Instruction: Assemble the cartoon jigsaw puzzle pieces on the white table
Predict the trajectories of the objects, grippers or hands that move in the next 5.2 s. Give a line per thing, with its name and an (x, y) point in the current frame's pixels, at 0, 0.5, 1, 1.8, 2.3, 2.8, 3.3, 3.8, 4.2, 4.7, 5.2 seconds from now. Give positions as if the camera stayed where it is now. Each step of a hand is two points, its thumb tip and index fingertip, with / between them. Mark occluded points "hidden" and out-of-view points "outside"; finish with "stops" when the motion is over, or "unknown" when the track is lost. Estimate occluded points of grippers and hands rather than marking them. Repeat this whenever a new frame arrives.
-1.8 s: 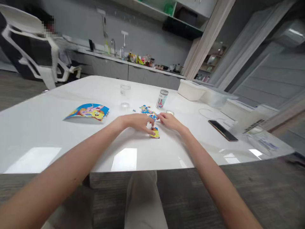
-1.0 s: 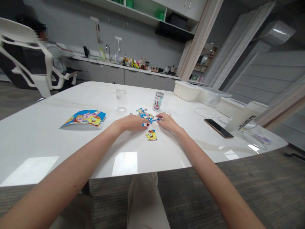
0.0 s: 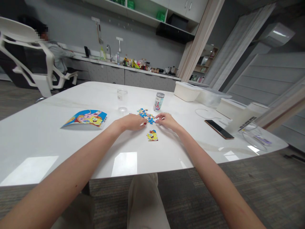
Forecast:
left hand: (144, 126)/(145, 125) (144, 126)/(143, 125) (122, 115)/(123, 114) (127, 117)/(128, 115) (132, 120)/(134, 117) (131, 120)/(134, 118) (135, 119)/(135, 116) (139, 125)/(137, 118) stops
right hand: (156, 122)/(155, 119) (156, 122)/(155, 117) (155, 123)/(153, 120) (154, 125)/(150, 125) (154, 125)/(151, 125) (153, 125)/(150, 125) (153, 125)/(149, 124) (152, 124)/(149, 122) (148, 124)/(144, 123) (157, 119)/(155, 118) (161, 119)/(157, 119)

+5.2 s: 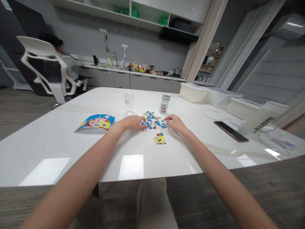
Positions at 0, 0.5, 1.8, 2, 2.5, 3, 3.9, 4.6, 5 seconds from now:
left hand: (147, 127)/(144, 122) (147, 127)/(145, 122) (145, 126)/(147, 127) (146, 127)/(147, 125) (141, 124)/(140, 121) (144, 125)/(143, 122) (145, 124)/(143, 121) (146, 125)/(146, 124) (148, 125)/(147, 123)
right hand: (168, 121)/(164, 121) (166, 122)/(163, 122) (164, 122)/(162, 122) (164, 122)/(161, 122) (162, 124)/(160, 120) (157, 127)/(153, 123) (159, 125)/(156, 122) (156, 128)/(151, 124) (157, 126)/(153, 125)

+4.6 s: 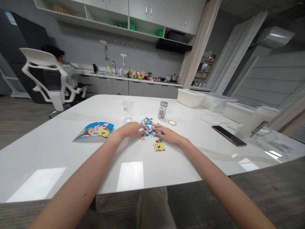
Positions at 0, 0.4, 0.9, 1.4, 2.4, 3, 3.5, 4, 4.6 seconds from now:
left hand: (145, 132)/(145, 130) (147, 132)/(146, 129) (147, 135)/(144, 129) (145, 132)/(141, 129) (136, 127)/(140, 126) (136, 127)/(138, 125) (137, 124)/(139, 123) stops
right hand: (155, 134)/(151, 130) (156, 132)/(152, 131) (157, 130)/(155, 130) (165, 128)/(160, 128) (160, 130)/(157, 128) (160, 130)/(157, 128) (158, 130)/(155, 129) (147, 121)/(144, 119) (152, 124)/(147, 123)

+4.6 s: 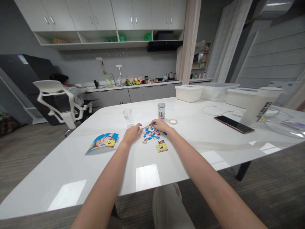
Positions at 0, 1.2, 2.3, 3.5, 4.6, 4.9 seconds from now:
right hand: (154, 126)/(150, 126) (159, 122)/(156, 123) (155, 123)/(154, 121) (157, 124)/(156, 123) (160, 127)/(159, 126) (165, 124)/(164, 123)

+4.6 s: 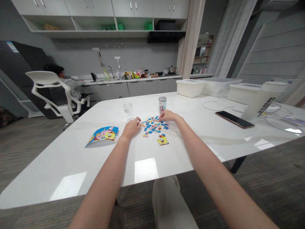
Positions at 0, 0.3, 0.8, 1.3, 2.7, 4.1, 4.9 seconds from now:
right hand: (160, 121)/(159, 120) (166, 119)/(165, 118) (162, 119)/(160, 119) (156, 121)/(156, 120) (154, 120)/(151, 120) (164, 118)/(164, 118) (148, 122)/(147, 122)

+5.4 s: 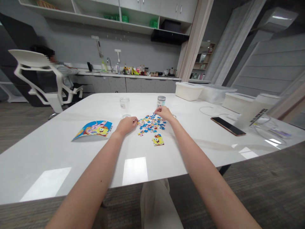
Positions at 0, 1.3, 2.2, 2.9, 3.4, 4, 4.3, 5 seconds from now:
left hand: (135, 122)/(137, 122) (135, 121)/(138, 121) (135, 122)/(137, 121) (135, 122)/(137, 121) (135, 122)/(137, 121) (135, 122)/(137, 121) (148, 129)/(147, 127) (145, 130)/(149, 132)
right hand: (155, 113)/(154, 113) (156, 120)/(149, 119) (147, 115)/(145, 116) (148, 118)/(143, 118) (149, 119)/(142, 117) (158, 116)/(154, 117) (161, 116)/(157, 118) (160, 117)/(156, 119)

